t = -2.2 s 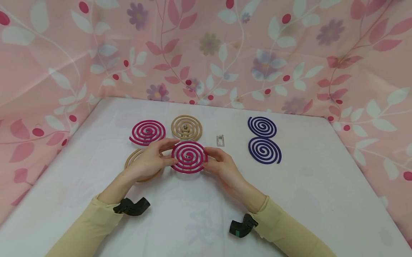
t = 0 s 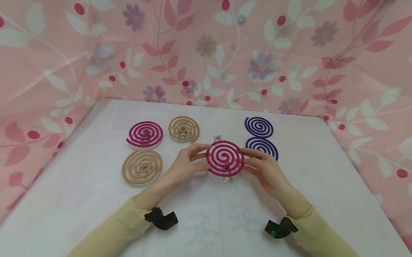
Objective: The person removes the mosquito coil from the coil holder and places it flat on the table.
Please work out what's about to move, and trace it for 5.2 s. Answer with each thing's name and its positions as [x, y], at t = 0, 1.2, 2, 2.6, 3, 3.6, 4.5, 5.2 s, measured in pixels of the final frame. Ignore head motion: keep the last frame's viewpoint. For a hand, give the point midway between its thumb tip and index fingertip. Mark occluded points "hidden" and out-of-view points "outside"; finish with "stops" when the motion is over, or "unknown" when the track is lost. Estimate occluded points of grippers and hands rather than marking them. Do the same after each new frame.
magenta mosquito coil: [225, 158] [258, 161] [267, 169] [268, 173] [270, 177] [270, 180] stops
left hand: [209, 156] [242, 159] [251, 166] [253, 170] [256, 174] [257, 178] stops
right hand: [242, 153] [274, 158] [283, 163] [283, 165] [286, 165] [288, 165] stops

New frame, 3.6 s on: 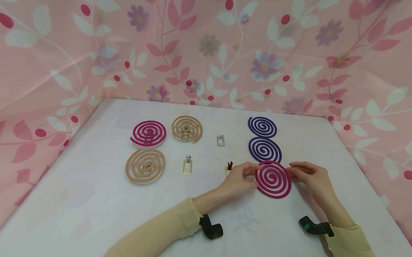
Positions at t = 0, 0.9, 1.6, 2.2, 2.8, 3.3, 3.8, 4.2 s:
left hand: [260, 177] [260, 178] [261, 178] [260, 177] [252, 165] [170, 106] [131, 94] [130, 93]
right hand: [291, 165] [293, 166] [294, 165] [293, 165] [297, 159] [280, 129] [255, 95] [243, 86]

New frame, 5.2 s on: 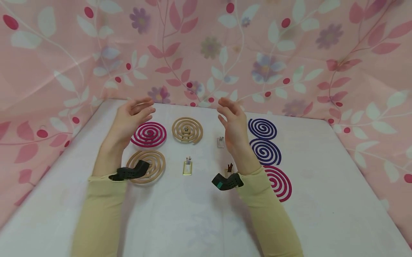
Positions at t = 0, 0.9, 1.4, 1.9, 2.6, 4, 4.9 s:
tan mosquito coil: [187, 131] [187, 131] [187, 131] [187, 131] [187, 130] [188, 126] [190, 122]
left hand: [149, 103] [162, 114] [169, 120] [169, 123] [171, 124] [170, 120] [171, 117]
right hand: [219, 102] [206, 116] [202, 122] [201, 126] [201, 128] [201, 126] [204, 123]

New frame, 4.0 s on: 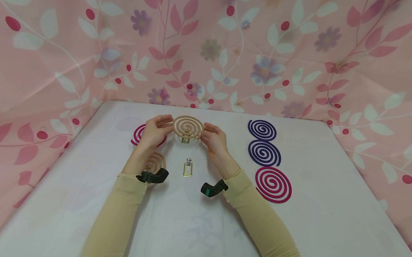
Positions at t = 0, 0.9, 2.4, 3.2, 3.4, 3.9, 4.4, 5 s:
tan mosquito coil: [189, 127] [191, 123] [249, 119] [273, 119] [277, 121] [285, 127] [292, 132] [294, 140]
left hand: [171, 122] [171, 118] [231, 117] [260, 120] [262, 122] [271, 129] [277, 134] [282, 140]
right hand: [201, 128] [205, 124] [264, 121] [290, 121] [294, 122] [303, 128] [310, 133] [314, 137]

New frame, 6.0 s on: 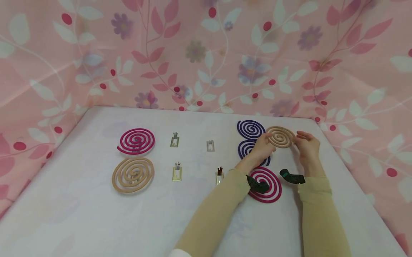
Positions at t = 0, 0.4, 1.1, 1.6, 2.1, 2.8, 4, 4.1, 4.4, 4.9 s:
left hand: [274, 142] [274, 142] [275, 140] [258, 133] [212, 147] [117, 156] [103, 168] [104, 169] [108, 171] [109, 170]
right hand: [294, 135] [292, 136] [292, 135] [290, 115] [247, 120] [193, 139] [146, 169] [146, 169] stops

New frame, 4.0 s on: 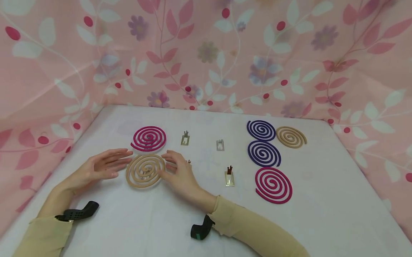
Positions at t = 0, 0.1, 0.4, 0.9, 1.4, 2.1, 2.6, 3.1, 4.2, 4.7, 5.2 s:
tan mosquito coil: [145, 171] [145, 171] [145, 171] [145, 171] [144, 170] [143, 168] [143, 168] [143, 167] [191, 158] [216, 157] [232, 150]
left hand: [117, 163] [119, 164] [122, 166] [123, 165] [123, 165] [123, 163] [124, 164] [124, 163] [172, 153] [197, 154] [213, 145]
right hand: [158, 165] [158, 166] [158, 168] [159, 168] [159, 170] [158, 168] [159, 170] [158, 169] [208, 153] [234, 153] [249, 147]

